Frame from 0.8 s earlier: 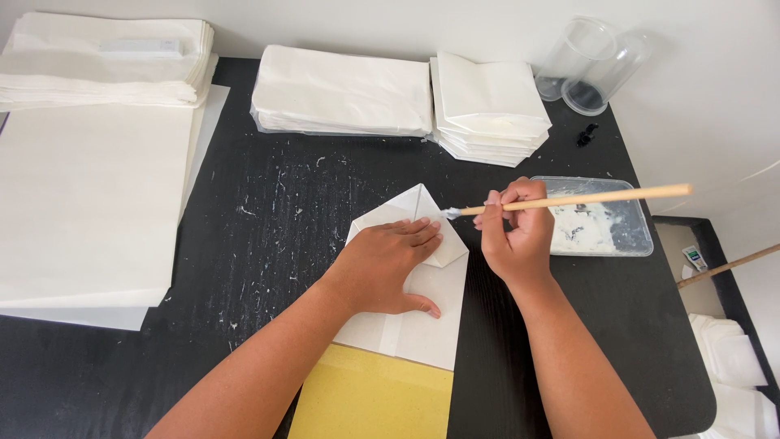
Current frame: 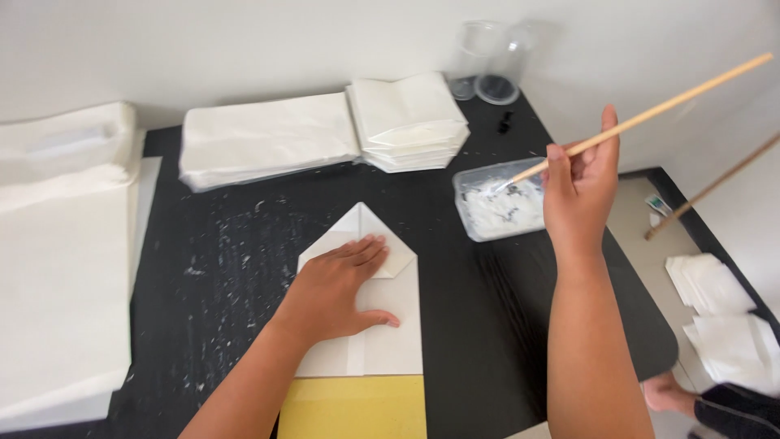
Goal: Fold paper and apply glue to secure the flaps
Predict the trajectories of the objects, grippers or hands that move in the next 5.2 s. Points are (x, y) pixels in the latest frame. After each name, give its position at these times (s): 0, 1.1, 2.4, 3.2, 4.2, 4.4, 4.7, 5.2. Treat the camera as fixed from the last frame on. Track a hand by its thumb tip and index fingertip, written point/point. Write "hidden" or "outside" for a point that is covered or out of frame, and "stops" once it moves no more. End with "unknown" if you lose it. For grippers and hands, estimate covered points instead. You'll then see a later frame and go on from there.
wooden-handled glue brush: (631, 123) (565, 151) stops
left hand: (399, 323)/(385, 251) (356, 260)/(328, 217) (350, 261)/(336, 228) (345, 253)/(348, 222) (346, 292)/(343, 246) (345, 292)/(345, 259) (349, 285)/(354, 261) (340, 266)/(341, 240)
right hand: (557, 148)/(608, 114) (403, 223)/(423, 212) (351, 277)/(370, 216) (355, 263)/(369, 215) (358, 261)/(366, 230) (356, 260)/(365, 230) (355, 265)/(355, 243) (359, 262)/(351, 244)

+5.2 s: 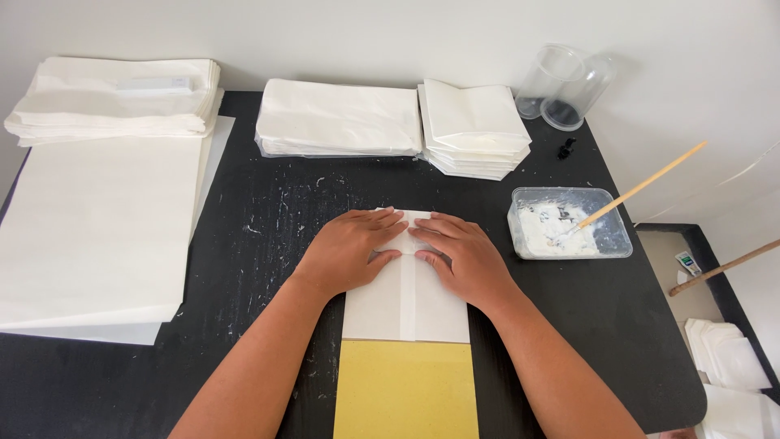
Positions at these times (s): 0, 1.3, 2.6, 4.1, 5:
left hand: (401, 252)/(405, 229) (397, 252)/(398, 228) (400, 259)/(401, 235) (403, 258)/(395, 223) (394, 247)/(376, 204)
right hand: (417, 253)/(411, 235) (417, 252)/(411, 237) (419, 252)/(418, 230) (422, 250)/(422, 220) (420, 250)/(417, 219)

